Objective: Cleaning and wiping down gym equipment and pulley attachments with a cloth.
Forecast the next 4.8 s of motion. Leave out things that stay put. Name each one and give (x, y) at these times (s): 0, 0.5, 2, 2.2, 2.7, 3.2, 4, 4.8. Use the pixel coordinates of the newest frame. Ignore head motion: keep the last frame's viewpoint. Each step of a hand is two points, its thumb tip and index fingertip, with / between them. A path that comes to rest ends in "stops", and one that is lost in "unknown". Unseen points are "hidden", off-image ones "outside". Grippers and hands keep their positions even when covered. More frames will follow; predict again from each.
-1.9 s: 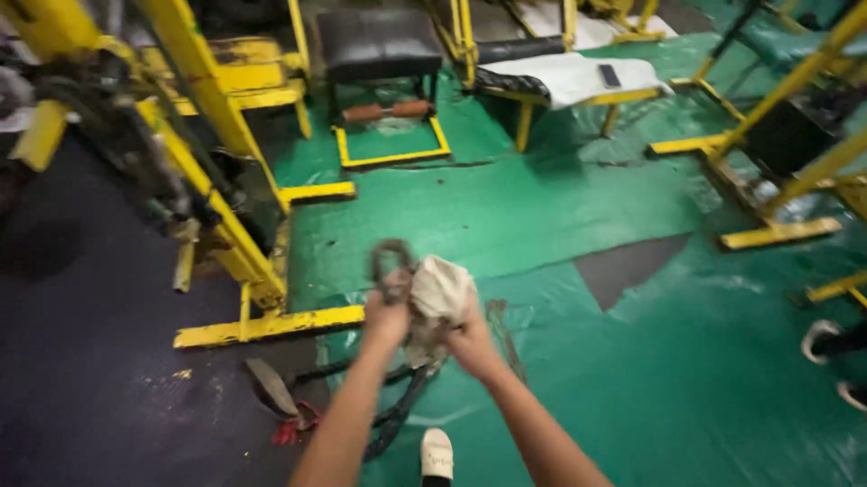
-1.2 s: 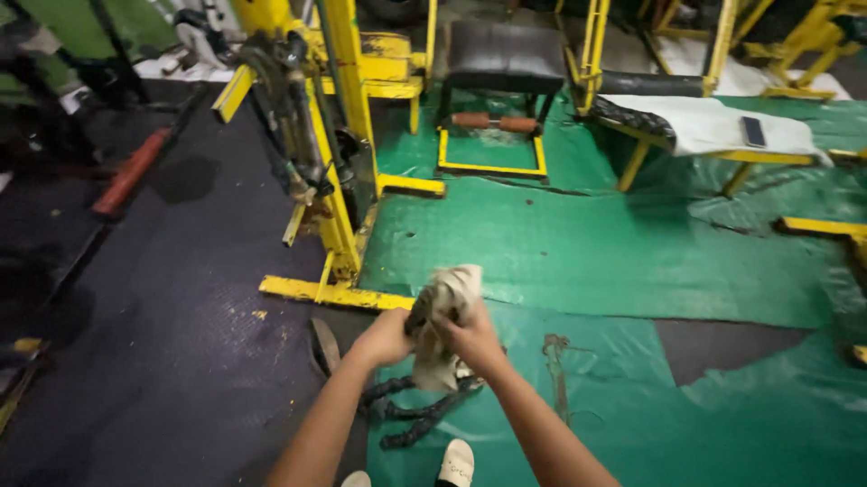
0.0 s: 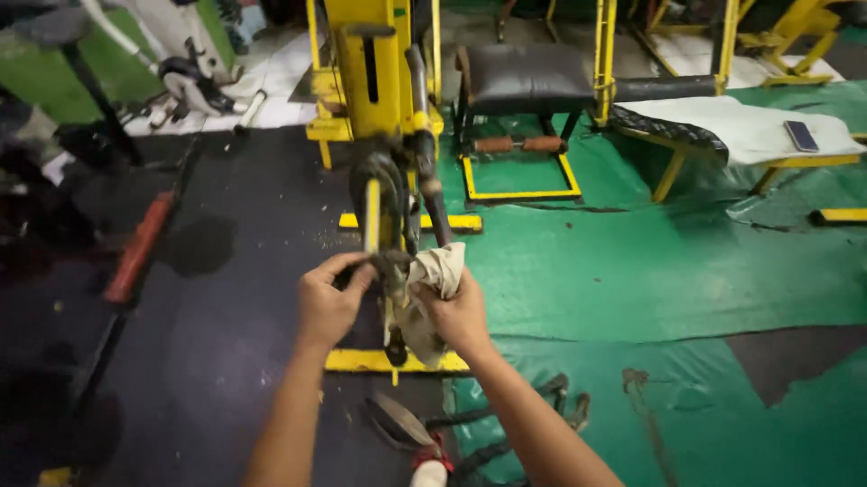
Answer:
beige cleaning cloth: (433, 291) (426, 226) (655, 459) (661, 480) outside (562, 479) (557, 417) (560, 477)
small dark rope loop: (389, 264) (369, 183) hidden hidden hidden hidden hidden hidden
frayed brown rope attachment with black taped handles: (515, 444) (515, 444) (515, 444) (515, 444) (515, 444) (515, 444) (541, 430) (534, 409)
left hand: (371, 266)/(365, 254) (346, 197)/(343, 176) (302, 279)/(301, 272) (355, 384)/(354, 380) (495, 460)/(496, 463) (519, 454)/(515, 450) (552, 411)/(536, 399) (541, 468)/(535, 430)
right hand: (412, 287)/(424, 262) (416, 230)/(426, 202) (737, 460)/(728, 441) outside/(721, 485) outside/(633, 485) (579, 477)/(576, 478) (560, 418)/(562, 406) (579, 446)/(559, 444)

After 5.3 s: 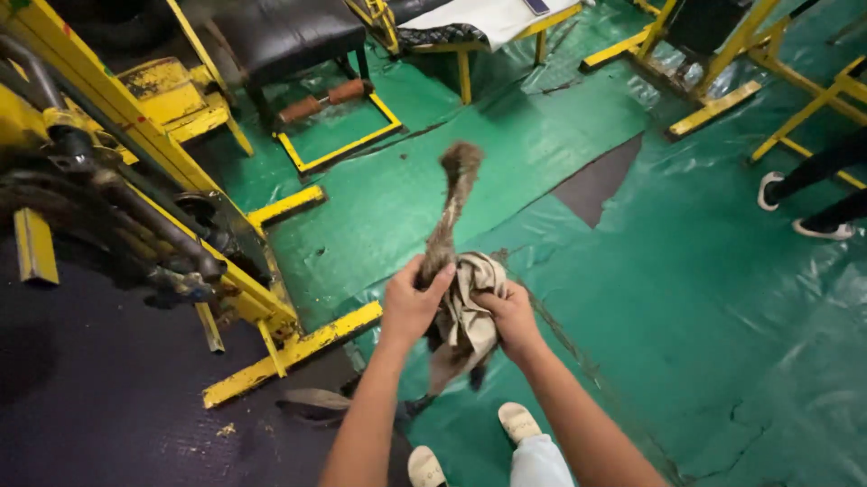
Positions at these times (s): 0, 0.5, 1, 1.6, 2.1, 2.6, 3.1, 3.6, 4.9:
beige cleaning cloth: (467, 311) (469, 323) (491, 288) (456, 243) (473, 267) (465, 277) (495, 281) (480, 264) (472, 286)
frayed brown rope attachment with black taped handles: (440, 257) (399, 266) (410, 274) (411, 273) (434, 319) (420, 350) (409, 282) (418, 269) (419, 246)
left hand: (452, 267)/(443, 263) (453, 266)/(450, 271) (438, 252)/(438, 275) (427, 280)/(423, 252) (463, 276)/(455, 283) (435, 281)/(443, 268) (394, 238)/(428, 210) (415, 290)/(399, 266) (440, 246)/(441, 250)
right hand: (478, 298)/(469, 282) (440, 294)/(434, 283) (469, 285)/(471, 261) (455, 264)/(466, 214) (473, 284)/(458, 246) (449, 307)/(459, 256) (485, 306)/(481, 270) (467, 271)/(465, 256) (486, 282)/(465, 284)

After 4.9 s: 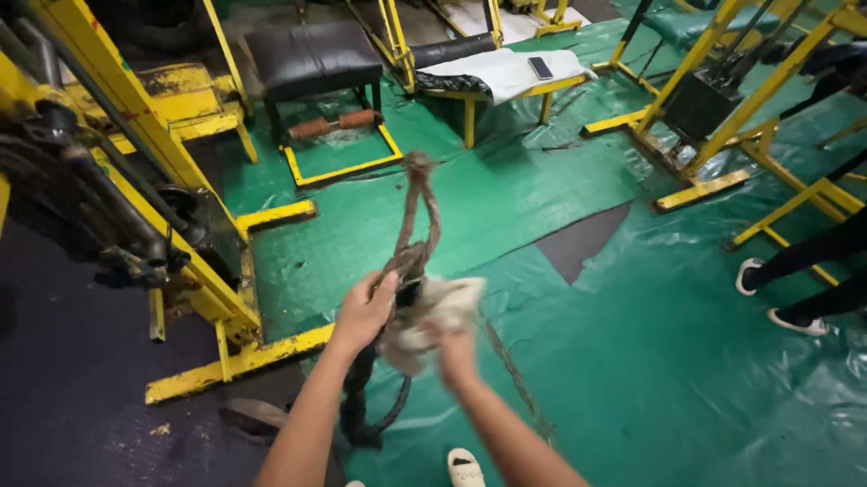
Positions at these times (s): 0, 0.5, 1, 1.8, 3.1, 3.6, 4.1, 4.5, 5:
beige cleaning cloth: (431, 322) (413, 335) (429, 369) (397, 366) (470, 328) (446, 328) (416, 334) (380, 372) (271, 386)
frayed brown rope attachment with black taped handles: (400, 277) (327, 246) (320, 251) (289, 231) (387, 189) (454, 166) (408, 207) (283, 291) (230, 311)
left hand: (392, 276)/(397, 280) (290, 229)/(311, 251) (277, 221)/(315, 231) (245, 199)/(283, 204) (362, 267)/(344, 272) (361, 311)/(354, 268) (343, 383)/(323, 361) (253, 459)/(239, 438) (164, 435)/(152, 412)
right hand: (445, 320)/(426, 319) (423, 351)/(417, 337) (423, 381)/(423, 354) (448, 345)/(441, 338) (482, 321)/(480, 304) (443, 304)/(454, 270) (408, 297)/(403, 285) (344, 346)/(342, 326) (249, 363)/(254, 341)

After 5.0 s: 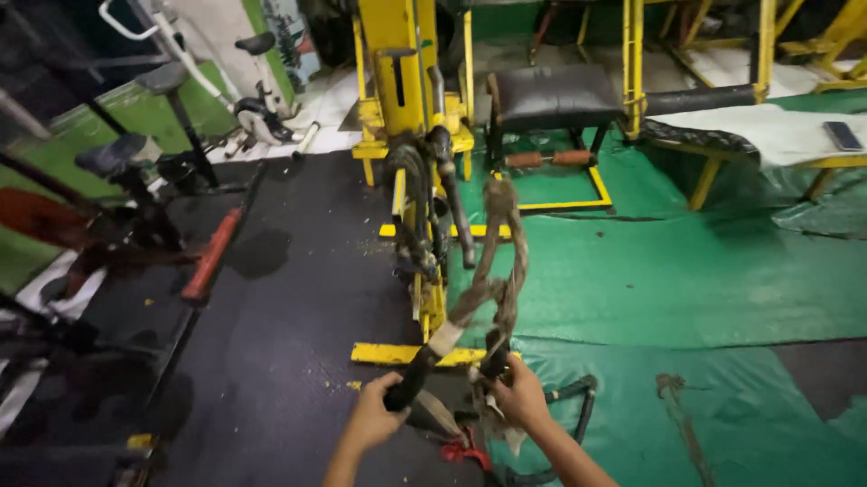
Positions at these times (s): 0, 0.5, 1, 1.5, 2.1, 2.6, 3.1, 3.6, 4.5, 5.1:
beige cleaning cloth: (499, 406) (471, 331) (432, 326) hidden hidden (467, 347) (636, 384) (577, 389) (558, 400) (563, 452)
frayed brown rope attachment with black taped handles: (471, 318) (429, 226) (375, 176) (362, 162) (368, 170) (404, 139) stops
brown strap loop with red tie: (438, 422) (438, 422) (438, 422) (438, 422) (438, 422) (438, 422) (438, 422) (438, 422) (438, 422) (459, 400)
left hand: (406, 409)/(401, 384) (396, 315)/(375, 293) (361, 253)/(354, 242) (364, 231)/(362, 227) (382, 253)/(371, 240) (414, 280)/(387, 270) (513, 354)/(493, 347) (542, 372)/(536, 375) (450, 427)/(445, 434) (470, 407)/(450, 398)
right hand: (485, 376)/(491, 356) (467, 307)/(471, 285) (432, 283)/(438, 264) (437, 270)/(457, 239) (427, 292)/(453, 257) (504, 331)/(498, 330) (673, 376)/(665, 378) (611, 416)/(600, 416) (561, 404)/(561, 390) (578, 447)/(568, 445)

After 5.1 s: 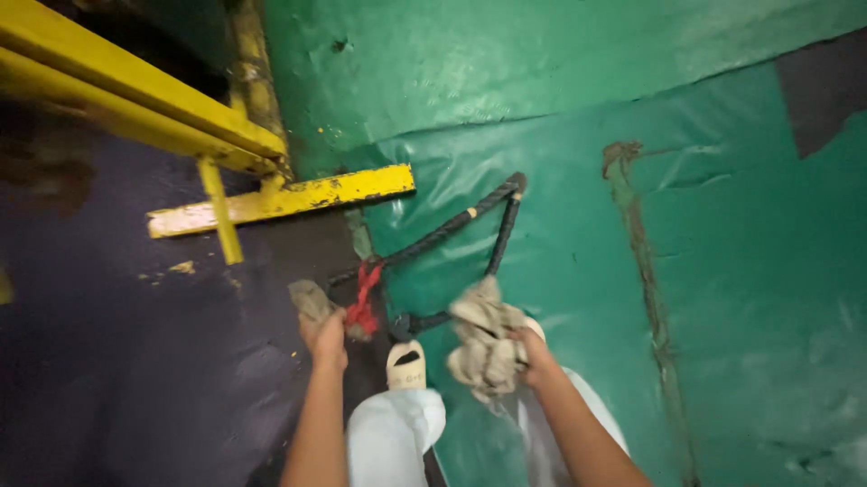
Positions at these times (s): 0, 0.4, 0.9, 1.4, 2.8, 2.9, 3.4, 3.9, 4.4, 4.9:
beige cleaning cloth: (488, 341) (556, 403) hidden hidden hidden hidden hidden hidden hidden outside
brown strap loop with red tie: (322, 304) (151, 411) hidden hidden hidden hidden hidden hidden hidden hidden
left hand: (342, 310)/(310, 300) (205, 471)/(132, 411) unknown
right hand: (508, 333)/(494, 324) (593, 395)/(556, 370) unknown

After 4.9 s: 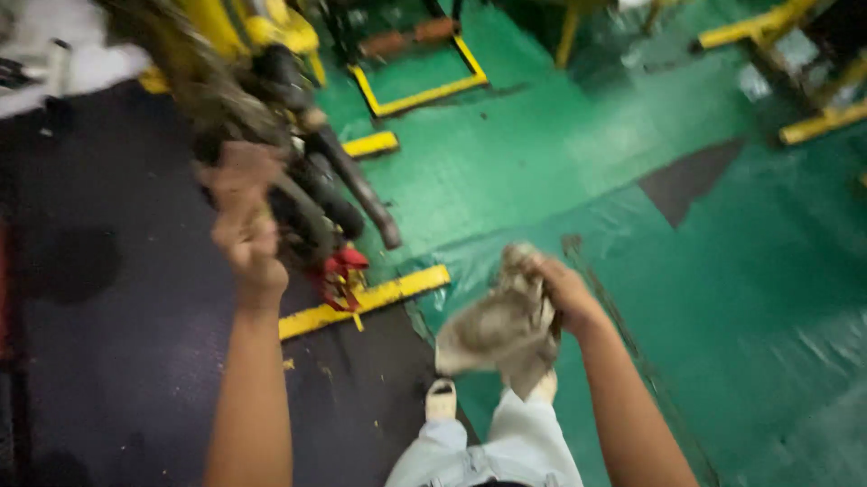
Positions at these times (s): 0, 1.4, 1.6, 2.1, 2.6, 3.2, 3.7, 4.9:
beige cleaning cloth: (504, 325) (545, 333) (541, 308) (526, 284) (526, 316) (582, 317) (600, 312) (551, 317)
black tricep rope with knob ends: (499, 348) (499, 348) (499, 348) (509, 276) (499, 269) (618, 230) outside hidden
left hand: (266, 225)/(272, 185) (494, 335)/(491, 337) (485, 340)/(476, 336) (478, 311)/(485, 309) (456, 310)/(459, 307) (499, 300)/(504, 301) (606, 285)/(604, 259) (690, 408)/(661, 390)
right hand: (534, 268)/(521, 266) (548, 329)/(544, 329) (546, 311)/(542, 310) (537, 284)/(529, 282) (546, 320)/(536, 318) (603, 321)/(593, 317) (611, 342)/(603, 309) (530, 325)/(515, 311)

